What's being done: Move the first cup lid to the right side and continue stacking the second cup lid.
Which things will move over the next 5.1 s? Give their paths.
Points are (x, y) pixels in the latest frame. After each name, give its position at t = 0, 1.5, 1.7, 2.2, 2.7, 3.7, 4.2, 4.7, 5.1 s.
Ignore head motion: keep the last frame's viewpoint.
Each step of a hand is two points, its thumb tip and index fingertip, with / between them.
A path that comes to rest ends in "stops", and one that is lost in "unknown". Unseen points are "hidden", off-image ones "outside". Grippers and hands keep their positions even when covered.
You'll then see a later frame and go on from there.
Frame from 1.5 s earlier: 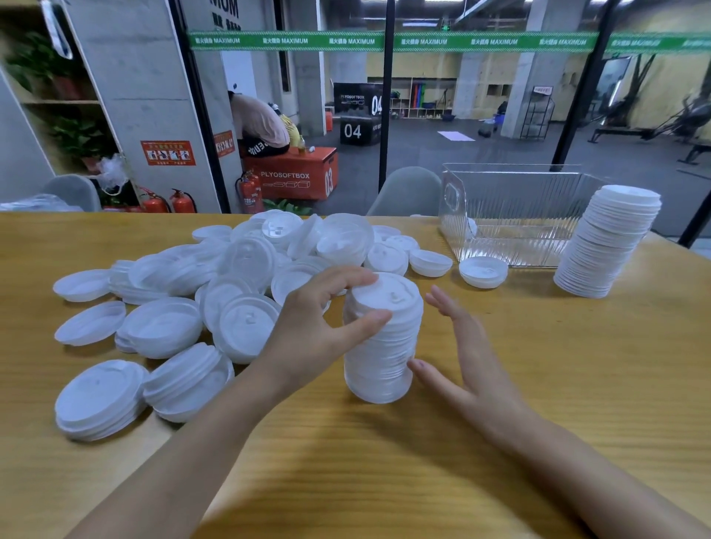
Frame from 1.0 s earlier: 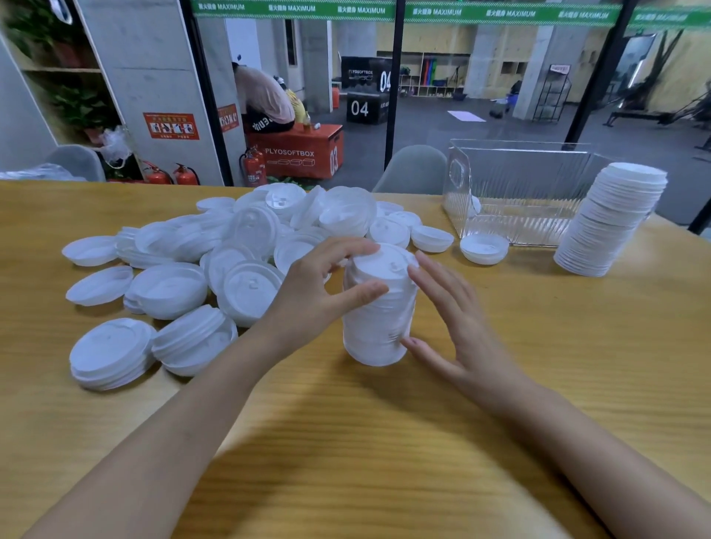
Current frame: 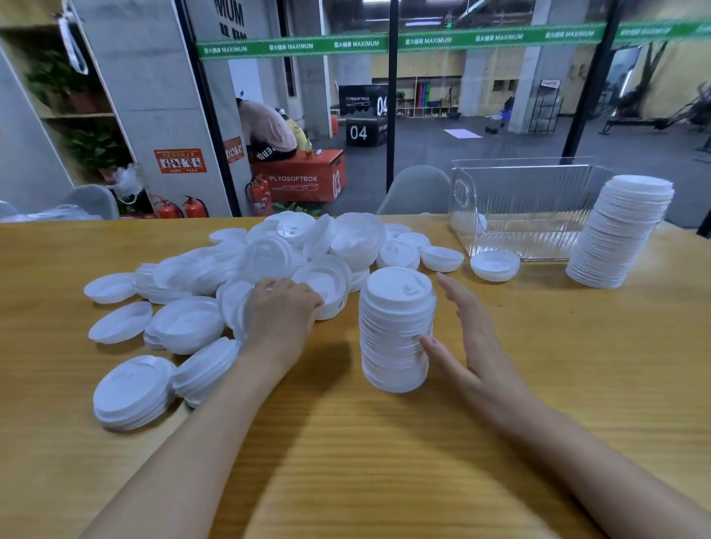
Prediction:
tall stack of white cup lids: (396, 330) (396, 330) (396, 330) (399, 331) (404, 321) (450, 319) stops
white plastic cup lid: (264, 311) (395, 270) (396, 275) (399, 281) (453, 273) (453, 273) (453, 273) hidden hidden
white plastic cup lid: hidden hidden hidden hidden (328, 286) (377, 320) (376, 342) (457, 252) (460, 266)
left hand: (310, 314)/(314, 316) (372, 282)/(371, 255) (373, 287)/(374, 266) (378, 292)/(376, 270) (338, 292)/(340, 279) (367, 312)/(358, 269) (389, 361)/(375, 317) (475, 278)/(451, 244) (478, 289)/(460, 254)
right hand: (424, 335)/(436, 275) (447, 318)/(431, 282) (448, 316)/(429, 286) (413, 371)/(436, 289) (416, 380)/(425, 308) (462, 380)/(484, 277) (463, 374)/(486, 276) (477, 340)/(502, 264) (475, 337)/(497, 266)

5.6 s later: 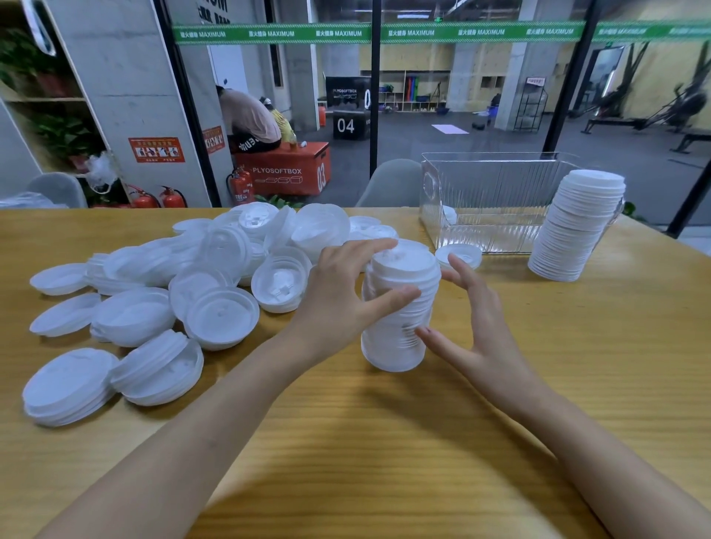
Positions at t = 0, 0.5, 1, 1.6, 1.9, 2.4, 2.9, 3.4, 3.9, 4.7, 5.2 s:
white plastic cup lid: (279, 281) (283, 281) (292, 268) (361, 214) (405, 244) (401, 252) (404, 256) (400, 256) (400, 256) (400, 256) hidden
white plastic cup lid: hidden hidden hidden hidden (289, 281) (289, 281) (289, 281) (289, 278) (289, 276) (332, 217) (401, 246)
left hand: (415, 288)/(399, 242) (303, 291)/(279, 260) (311, 283)/(280, 235) (379, 241)/(344, 198) (417, 269)/(391, 226) (406, 285)/(384, 235) (407, 289)/(388, 235) (357, 265)/(329, 228) (312, 279)/(290, 258) (361, 240)/(314, 204) (413, 272)/(389, 228)
right hand: (418, 330)/(443, 257) (414, 334)/(436, 262) (411, 335)/(432, 261) (414, 336)/(434, 261) (415, 333)/(443, 254) (416, 333)/(444, 255) (417, 333)/(438, 259) (418, 333)/(437, 258) stops

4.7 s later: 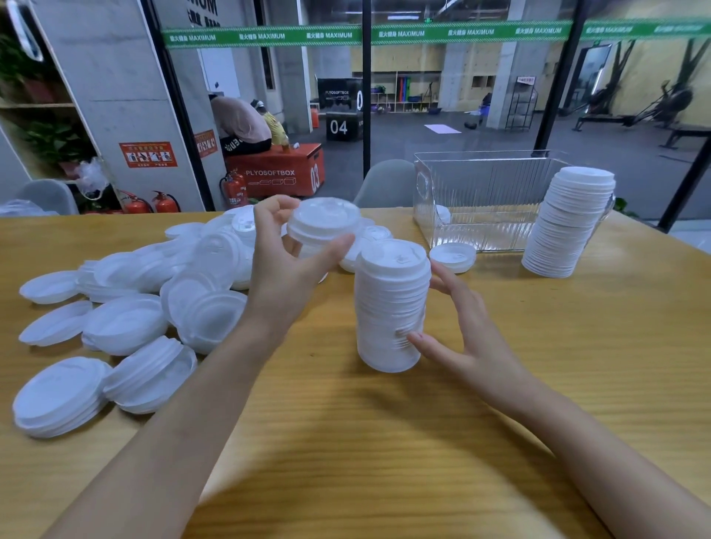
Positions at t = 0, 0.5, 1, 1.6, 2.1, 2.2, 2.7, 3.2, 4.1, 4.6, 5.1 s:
white plastic cup lid: (324, 219) (395, 246) (395, 252) (394, 252) (394, 252) (394, 252) (394, 252) hidden hidden hidden hidden
white plastic cup lid: hidden (285, 276) (285, 276) (288, 274) (293, 275) (301, 269) (300, 253) (384, 230) (394, 247) stops
left hand: (354, 241)/(307, 206) (407, 272)/(382, 229) (407, 280)/(378, 232) (309, 281)/(274, 251) (313, 286)/(279, 247) (322, 279)/(289, 240) (325, 258)/(298, 219) (398, 258)/(367, 222) (353, 225)/(337, 206) (355, 309)/(337, 263) (344, 312)/(330, 264)

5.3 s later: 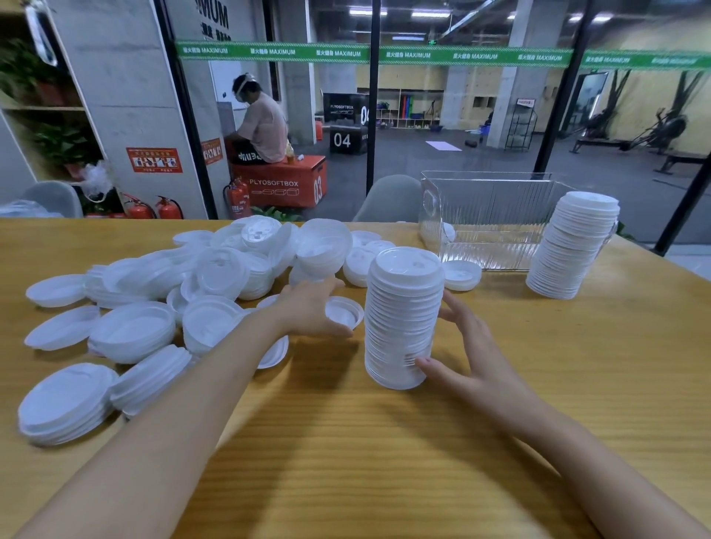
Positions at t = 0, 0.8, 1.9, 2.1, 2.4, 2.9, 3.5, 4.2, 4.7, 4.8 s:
white plastic cup lid: (341, 313) (396, 237) (408, 261) (408, 261) (408, 261) (408, 261) hidden hidden hidden hidden
white plastic cup lid: (263, 343) (263, 343) (263, 343) (263, 343) (262, 345) (306, 275) (409, 249) (408, 255) stops
white plastic cup lid: (289, 313) (289, 313) (289, 313) (289, 313) (289, 313) (289, 313) (289, 313) (292, 314) (324, 338) (325, 342)
left hand: (356, 330)/(343, 280) (416, 262)/(378, 221) (344, 330)/(323, 274) (293, 368)/(281, 320) (279, 366)/(269, 328) (330, 309)/(305, 227) (426, 278)/(398, 227) (311, 323)/(310, 297) (339, 367)/(331, 336) (345, 371)/(335, 321)

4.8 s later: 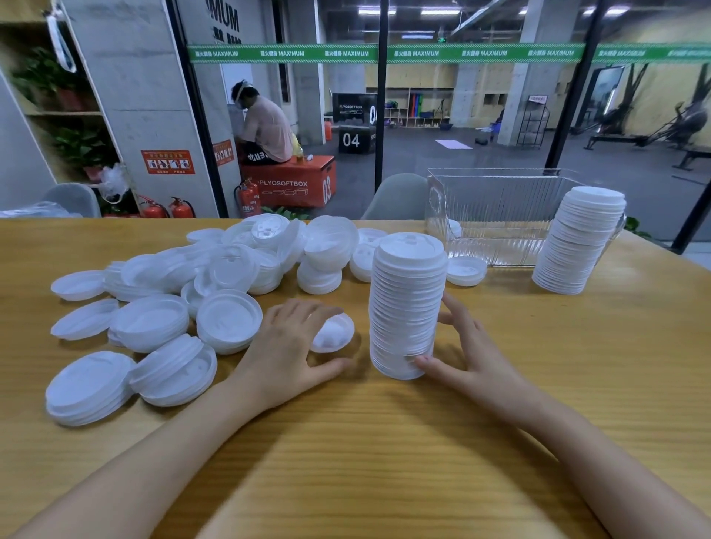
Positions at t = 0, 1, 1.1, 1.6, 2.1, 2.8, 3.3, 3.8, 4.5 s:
tall stack of white cup lids: (405, 307) (405, 307) (405, 307) (405, 307) (405, 307) (405, 303) (357, 312) (349, 315) (349, 315)
white plastic cup lid: (330, 332) (323, 317) (320, 312) (354, 209) (413, 239) (411, 245) (360, 249) (352, 251) (352, 251)
left hand: (349, 362)/(340, 313) (333, 347)/(325, 278) (334, 341)/(322, 280) (370, 240)/(335, 192) (419, 274)/(397, 231) (353, 330)/(334, 278) (317, 368)/(322, 332) (268, 331)/(249, 284) (254, 327)/(230, 278)
right hand: (416, 362)/(429, 289) (415, 362)/(429, 289) (415, 362)/(429, 289) (413, 362)/(431, 286) (412, 364)/(428, 290) (396, 380)/(413, 312) (348, 391)/(374, 319) stops

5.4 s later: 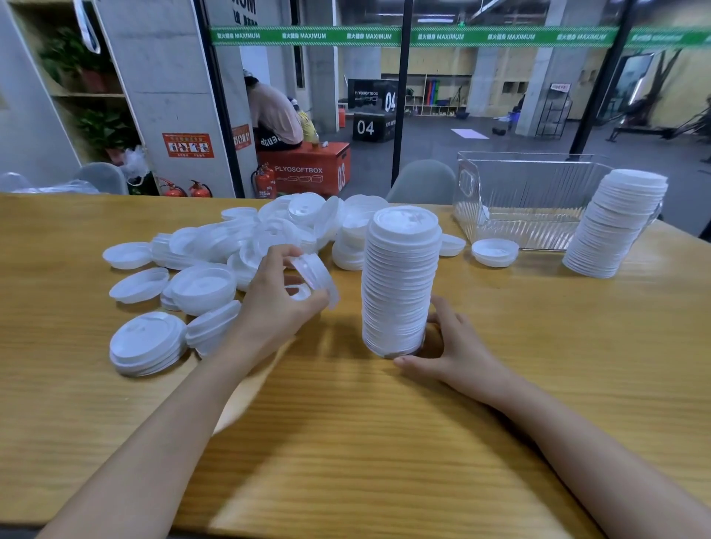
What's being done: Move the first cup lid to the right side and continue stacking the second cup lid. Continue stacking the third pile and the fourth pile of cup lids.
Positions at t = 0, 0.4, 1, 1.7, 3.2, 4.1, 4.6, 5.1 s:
tall stack of white cup lids: (399, 282) (399, 282) (399, 282) (399, 282) (418, 277) (661, 242) stops
small bunch of nested white cup lids: (314, 278) (308, 218) (407, 181) (436, 181) (429, 213) (693, 189) (700, 190) (700, 190)
left hand: (328, 291)/(306, 250) (322, 228)/(288, 203) (407, 203)/(385, 164) (399, 248)/(387, 208) (406, 347)/(386, 287) (630, 297)/(599, 255) (595, 298)/(580, 269) (461, 307)/(453, 276)
right hand: (394, 362)/(415, 287) (442, 278)/(471, 228) (426, 192)/(421, 171) (448, 195)/(440, 182) (413, 357)/(421, 290) (633, 302)/(647, 264) (642, 321)/(665, 289) (486, 333)/(494, 294)

